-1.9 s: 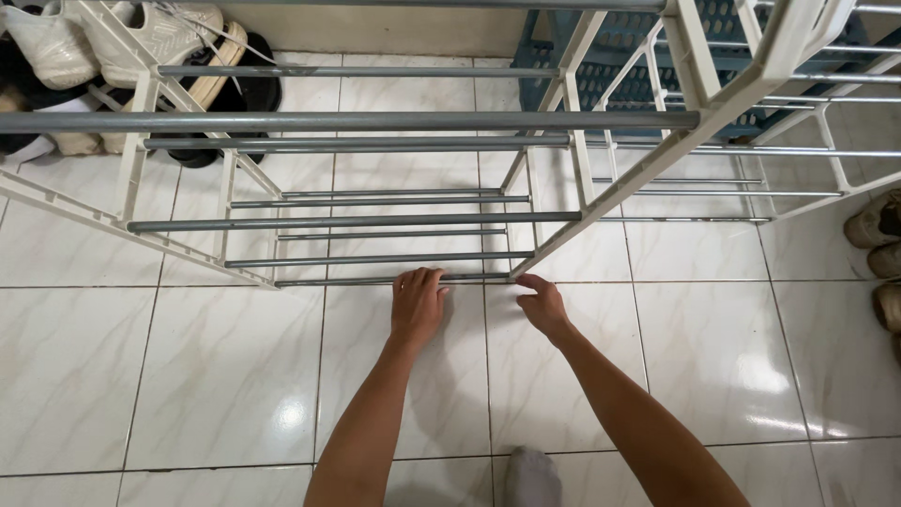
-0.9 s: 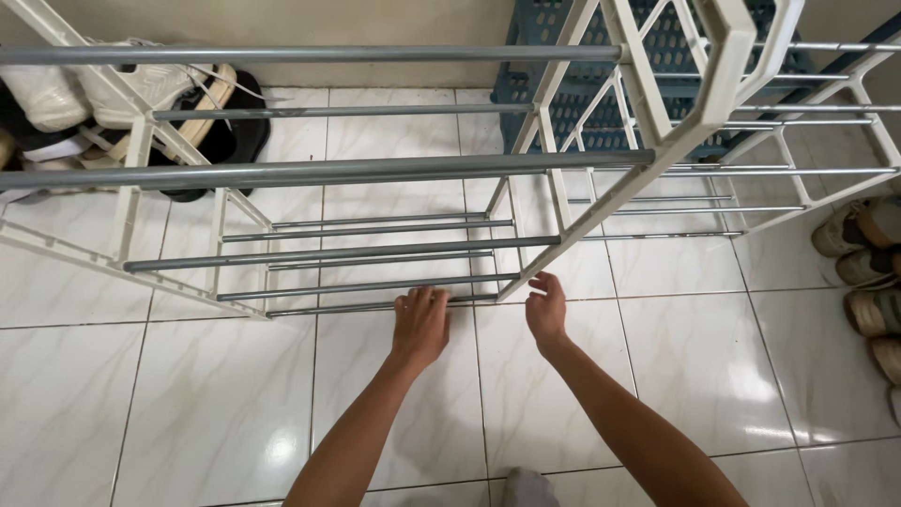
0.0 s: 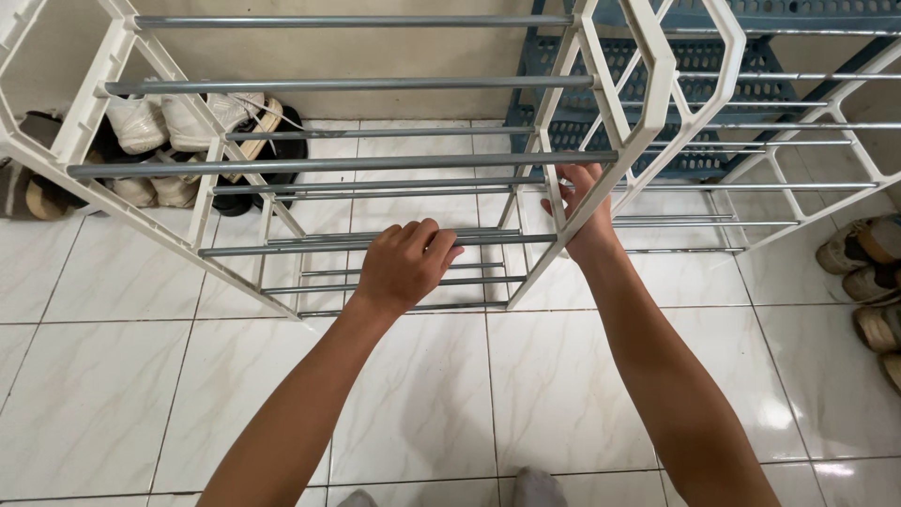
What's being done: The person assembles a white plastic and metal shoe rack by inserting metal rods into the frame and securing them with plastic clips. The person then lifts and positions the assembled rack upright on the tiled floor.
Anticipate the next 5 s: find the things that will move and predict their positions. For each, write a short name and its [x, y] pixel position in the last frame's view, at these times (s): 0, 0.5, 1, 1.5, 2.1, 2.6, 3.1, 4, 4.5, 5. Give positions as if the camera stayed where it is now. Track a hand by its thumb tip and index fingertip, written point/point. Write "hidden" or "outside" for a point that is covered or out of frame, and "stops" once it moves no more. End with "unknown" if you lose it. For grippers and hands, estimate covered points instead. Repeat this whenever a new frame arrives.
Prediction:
tall white shoe rack with grey rods: [383, 194] [384, 187] [384, 189] [375, 206] [386, 189] [392, 194] [395, 202] [399, 204] [370, 206] [347, 215]
left hand: [461, 246]/[443, 244] [468, 237]/[444, 246] [471, 240]/[448, 244] [503, 243]/[506, 250] [471, 175]/[454, 168] [483, 176]/[470, 180] [500, 173]/[492, 168] [352, 176]/[346, 159] [341, 191]/[332, 162] [154, 203]/[132, 185]
right hand: [570, 162]/[567, 157] [564, 160]/[557, 154] [563, 163]/[564, 158] [687, 91]/[676, 77] [655, 85]/[651, 80] [643, 102]/[644, 61] [712, 86]/[730, 56] [494, 178]/[497, 160] [450, 183]/[439, 154] [277, 209]/[273, 179]

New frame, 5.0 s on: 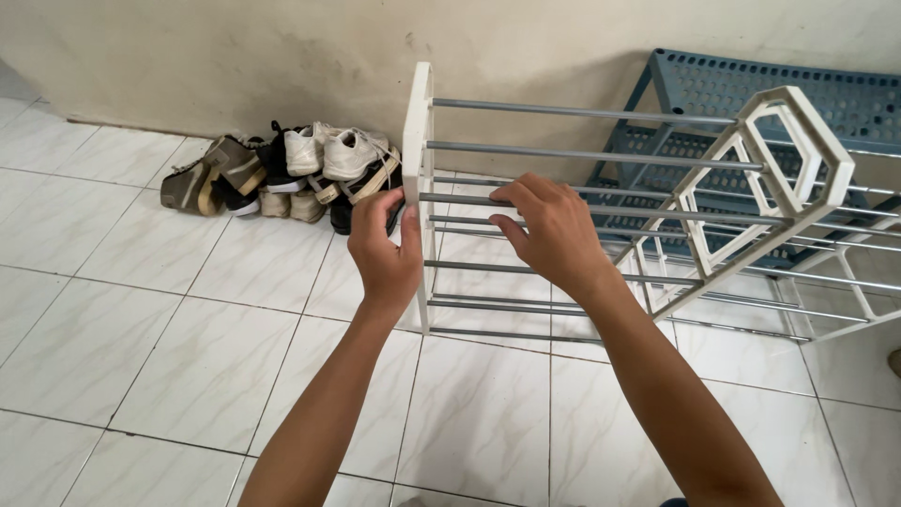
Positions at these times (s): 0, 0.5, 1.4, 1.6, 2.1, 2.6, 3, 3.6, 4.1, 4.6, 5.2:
tall white shoe rack with grey rods: [542, 232] [526, 236] [536, 232] [534, 234] [536, 236] [533, 235] [541, 237] [547, 240] [549, 241] [557, 256] [564, 260]
left hand: [414, 206]/[404, 192] [407, 208]/[404, 204] [411, 266]/[409, 260] [410, 265]/[405, 265] [414, 268]/[408, 271] [411, 298]/[407, 287] [414, 301]/[414, 299] [414, 300]/[409, 306] [413, 325]/[412, 317] [417, 331]/[416, 330] [417, 333]/[415, 332]
right hand: [492, 221]/[497, 201] [485, 204]/[499, 208] [478, 274]/[482, 262] [471, 274]/[482, 268] [470, 273]/[486, 275] [472, 303]/[465, 304] [463, 309]/[467, 301] [468, 305]/[474, 308] [462, 333]/[455, 327] [445, 337]/[448, 334] [449, 345]/[454, 345]

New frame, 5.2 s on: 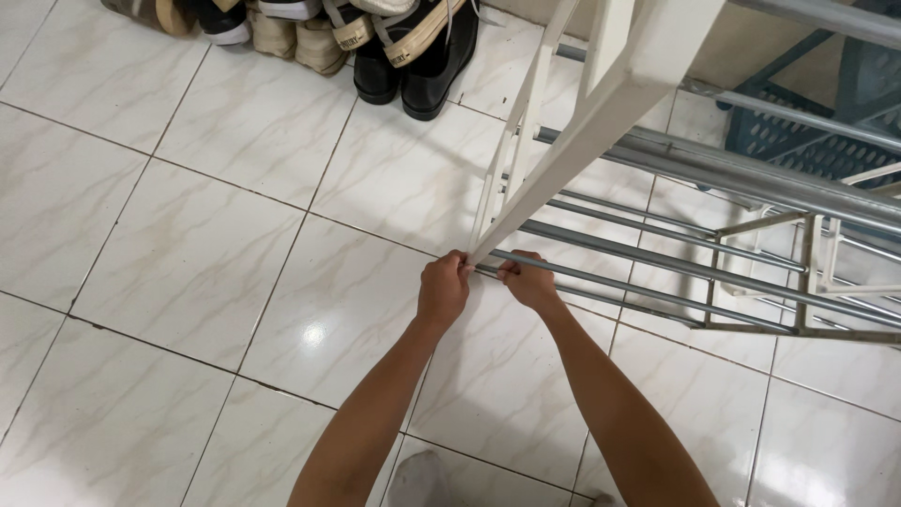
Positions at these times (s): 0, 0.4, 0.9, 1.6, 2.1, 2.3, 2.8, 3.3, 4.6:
tall white shoe rack with grey rods: [690, 204] [697, 187] [707, 166] [716, 166] [731, 146] [741, 151] [756, 166] [752, 154] [789, 201]
left hand: [470, 263]/[468, 260] [472, 267]/[468, 245] [481, 177]/[477, 163] [492, 185]/[491, 167] [473, 157]/[486, 152] [493, 147]/[507, 142] [523, 127]/[517, 96] [522, 130]/[526, 90] [586, 18]/outside
right hand: [501, 274]/[506, 274] [504, 297]/[497, 287] [542, 188]/[545, 173] [524, 184]/[532, 186] [518, 241]/[519, 219] [552, 214]/[545, 204] [606, 124]/[617, 121] [603, 124]/[607, 133] [722, 32]/[721, 7]

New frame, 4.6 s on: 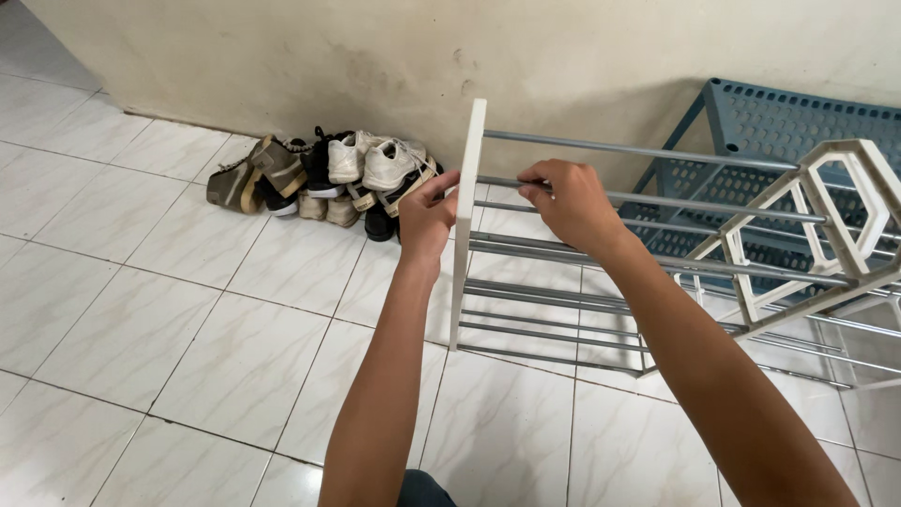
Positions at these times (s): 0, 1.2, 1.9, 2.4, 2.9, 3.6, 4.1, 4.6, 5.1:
tall white shoe rack with grey rods: [591, 261] [602, 269] [575, 241] [561, 210] [565, 218] [569, 172] [567, 156] [564, 157] [585, 145]
left hand: [466, 186]/[463, 170] [622, 270]/[629, 232] [627, 226]/[618, 219] [604, 177]/[600, 177] [610, 196]/[607, 194] [603, 149]/[602, 147] [604, 133]/[603, 131] [607, 124]/[604, 123] [639, 150]/[652, 108]
right hand: [521, 187]/[522, 177] [711, 308]/[735, 211] [671, 246]/[689, 206] [664, 196]/[673, 190] [665, 229]/[679, 155] [677, 176]/[684, 119] [686, 149]/[686, 100] [689, 137]/[686, 97] [707, 198]/[731, 151]

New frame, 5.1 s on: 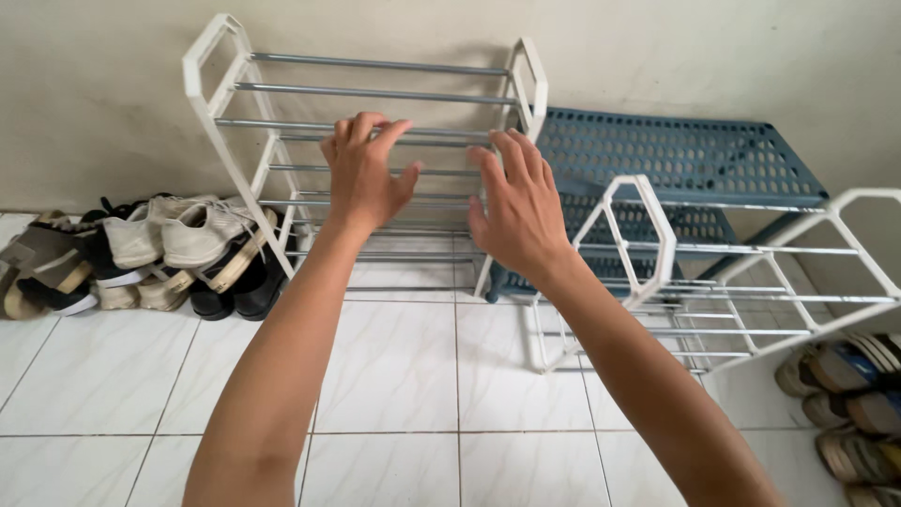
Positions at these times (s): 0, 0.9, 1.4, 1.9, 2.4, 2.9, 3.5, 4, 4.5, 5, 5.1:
small white shoe rack with rusty rods: [693, 307] [723, 273] [707, 285] [590, 296] [491, 311] [398, 320] [376, 304] [375, 318] [374, 349] [388, 363] [385, 370]
left hand: [416, 168]/[409, 126] [640, 264]/[631, 226] [617, 249]/[609, 245] [455, 257]/[455, 250] [402, 288]/[397, 256] [380, 275]/[366, 256] [375, 307]/[357, 305] [373, 339]/[354, 338] [414, 336]/[400, 322] [427, 416]/[397, 426] [420, 441]/[394, 452]
right hand: [479, 202]/[476, 156] [663, 270]/[667, 244] [647, 277]/[653, 225] [620, 286]/[619, 219] [539, 312]/[523, 242] [455, 329]/[436, 250] [420, 319]/[427, 251] [460, 279]/[454, 259] [471, 321]/[471, 323] [487, 349]/[482, 333] [484, 355]/[482, 348]

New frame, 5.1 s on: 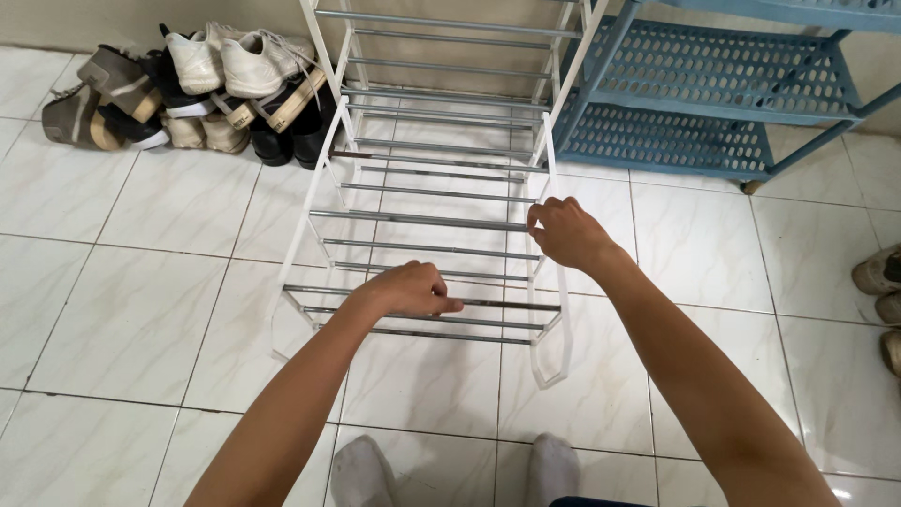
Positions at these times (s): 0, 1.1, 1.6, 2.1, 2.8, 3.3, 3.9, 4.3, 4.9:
small white shoe rack with rusty rods: [429, 237] [427, 220] [427, 220] [421, 219] [424, 229] stops
left hand: [461, 310]/[433, 317] [455, 318]/[419, 316] [460, 316]/[423, 305] [479, 304]/[474, 287] [492, 310]/[485, 297] [495, 310]/[481, 299] [498, 306]/[477, 301] [499, 309]/[479, 304] [494, 299]/[478, 307]
right hand: [535, 234]/[533, 227] [521, 250]/[523, 244] [521, 249]/[520, 233] [543, 299]/[546, 241] [539, 321]/[559, 270] [533, 312]/[539, 314] [538, 311]/[537, 314] [537, 312]/[541, 314] [550, 322]/[545, 311]

